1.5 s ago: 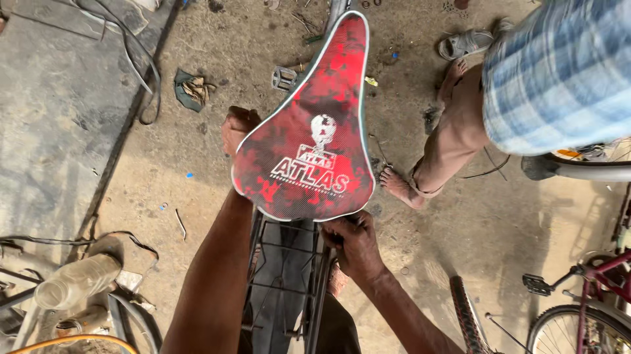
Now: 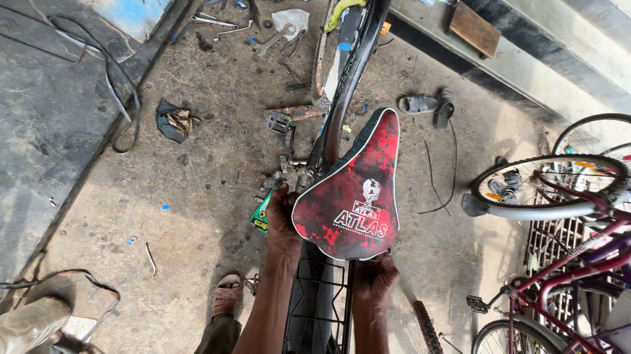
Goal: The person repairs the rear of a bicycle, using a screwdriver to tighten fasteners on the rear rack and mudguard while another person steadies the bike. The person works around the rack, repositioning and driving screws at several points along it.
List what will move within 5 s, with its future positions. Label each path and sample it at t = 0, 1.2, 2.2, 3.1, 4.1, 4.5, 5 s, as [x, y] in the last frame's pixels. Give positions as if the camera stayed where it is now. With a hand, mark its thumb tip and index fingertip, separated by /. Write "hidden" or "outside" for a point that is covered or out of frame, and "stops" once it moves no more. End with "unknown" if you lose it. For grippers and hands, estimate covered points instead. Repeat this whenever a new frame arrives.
white seat cover drawstring: hidden hidden hidden hidden [348, 246] [359, 229] [351, 191]
left hand: [277, 186]/[285, 187] [240, 248]/[248, 246] [257, 253]/[251, 255] [335, 233]/[331, 226] [366, 219]/[370, 212] [367, 214]/[367, 209] [369, 209]/[361, 205]
right hand: [380, 251]/[381, 238] [324, 280]/[315, 264] [360, 270]/[361, 268] [372, 255]/[370, 251] [359, 263]/[358, 259] [343, 230]/[343, 222] [325, 177]/[327, 177]

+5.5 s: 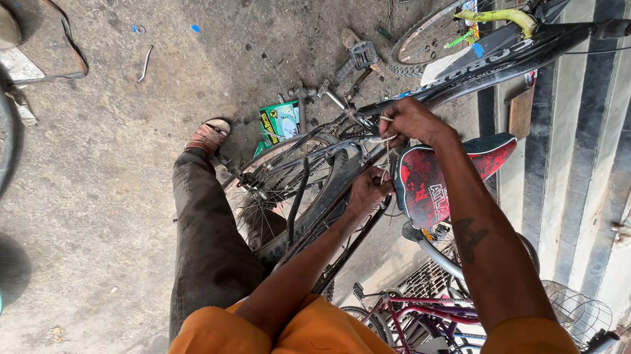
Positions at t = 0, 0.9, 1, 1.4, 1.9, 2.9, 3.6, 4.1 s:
white seat cover drawstring: [386, 152] [382, 215] [379, 213] [369, 216] [365, 200] [357, 161] [346, 150] hidden
left hand: [394, 183]/[390, 178] [383, 168]/[389, 150] [372, 182]/[373, 177] [368, 178]/[366, 180] [368, 182]/[371, 181] [379, 196]/[380, 195] [360, 198]/[367, 193] [352, 199]/[358, 191]
right hand: [387, 133]/[381, 132] [379, 225]/[377, 218] [377, 225]/[375, 217] [371, 228]/[371, 221] [362, 187]/[360, 180] [411, 138]/[407, 133] [365, 201]/[368, 196] [362, 207]/[365, 204]

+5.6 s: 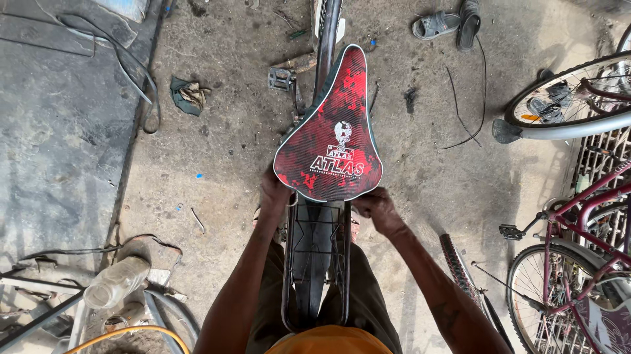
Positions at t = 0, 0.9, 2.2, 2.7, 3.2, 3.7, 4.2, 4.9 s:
white seat cover drawstring: [293, 202] [277, 129] [374, 208] [344, 238] [328, 190] hidden hidden hidden
left hand: [288, 169]/[291, 163] [296, 133]/[287, 128] [249, 188]/[251, 178] [257, 214]/[261, 208] [310, 156]/[306, 157] [317, 167]/[318, 161] [304, 156]/[304, 147] [354, 113]/[332, 62]
right hand: [356, 193]/[357, 199] [373, 190]/[367, 183] [384, 222]/[387, 217] [358, 240]/[362, 230] [340, 237]/[349, 222] [332, 182]/[335, 173] [345, 189]/[341, 189] [319, 191]/[324, 180]

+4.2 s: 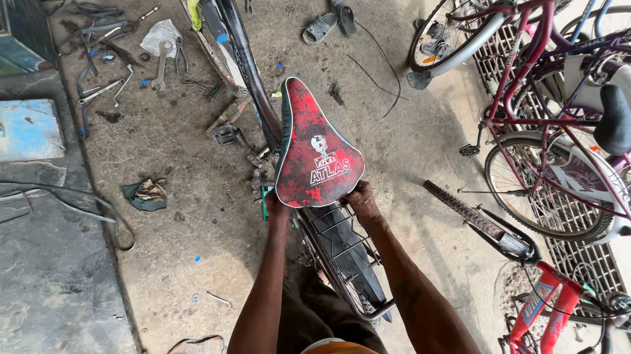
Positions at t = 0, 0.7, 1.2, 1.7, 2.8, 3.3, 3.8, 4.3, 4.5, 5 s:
white seat cover drawstring: hidden hidden hidden hidden hidden hidden [292, 191] [258, 194] [273, 186] [283, 190]
left hand: [293, 181]/[287, 175] [315, 126]/[280, 97] [263, 172]/[265, 160] [317, 177]/[304, 164] [311, 179]/[307, 175] [319, 199]/[322, 193] [306, 188]/[308, 192] [306, 189]/[307, 191] [303, 190]/[297, 193] [316, 196]/[320, 196]
right hand: [342, 186]/[337, 189] [322, 201]/[320, 190] [332, 185]/[327, 186] [356, 186]/[354, 188] [366, 169]/[362, 174] [331, 223]/[330, 223] [276, 186]/[272, 187] [205, 187]/[204, 193] [222, 172]/[218, 175] [250, 170]/[246, 162]

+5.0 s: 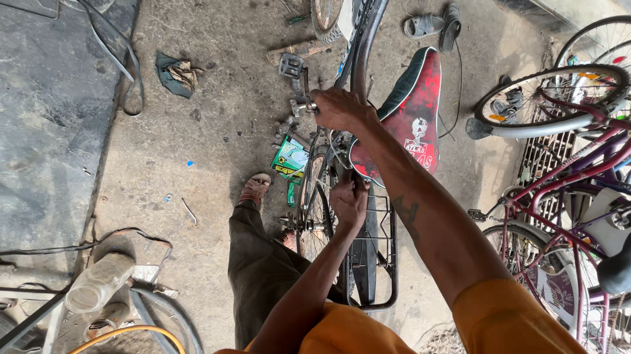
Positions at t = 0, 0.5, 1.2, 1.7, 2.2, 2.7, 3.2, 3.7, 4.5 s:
white seat cover drawstring: [336, 153] [372, 201] [372, 200] [372, 198] [350, 200] [328, 202] [338, 209] [350, 191] [365, 213]
left hand: [361, 176]/[365, 179] [355, 181]/[359, 182] [355, 183]/[357, 183] [338, 190]/[341, 183] [290, 126]/[300, 122] [316, 216]/[314, 217] [329, 231]/[328, 229] [318, 225]/[322, 224] [354, 207]/[355, 202]
right hand: [320, 116]/[319, 106] [383, 204]/[379, 193] [361, 206]/[368, 201] [398, 216]/[395, 221] [436, 185]/[432, 180] [367, 246]/[367, 244] [313, 254]/[311, 248] [346, 202]/[337, 198] [386, 228]/[389, 223]

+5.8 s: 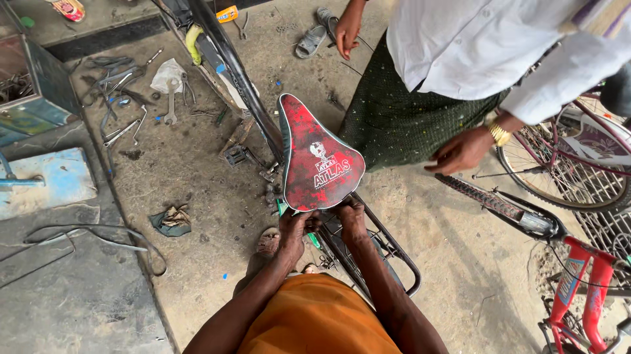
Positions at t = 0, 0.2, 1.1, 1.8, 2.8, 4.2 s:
left hand: [312, 208]/[312, 203] [306, 204]/[308, 196] [319, 210]/[317, 206] [300, 204]/[305, 197] [295, 192]/[303, 195] [271, 187]/[275, 178]
right hand: [336, 202]/[331, 196] [341, 196]/[336, 188] [322, 217]/[319, 214] [333, 193]/[335, 189] [357, 193]/[348, 187] [345, 191]/[330, 180]

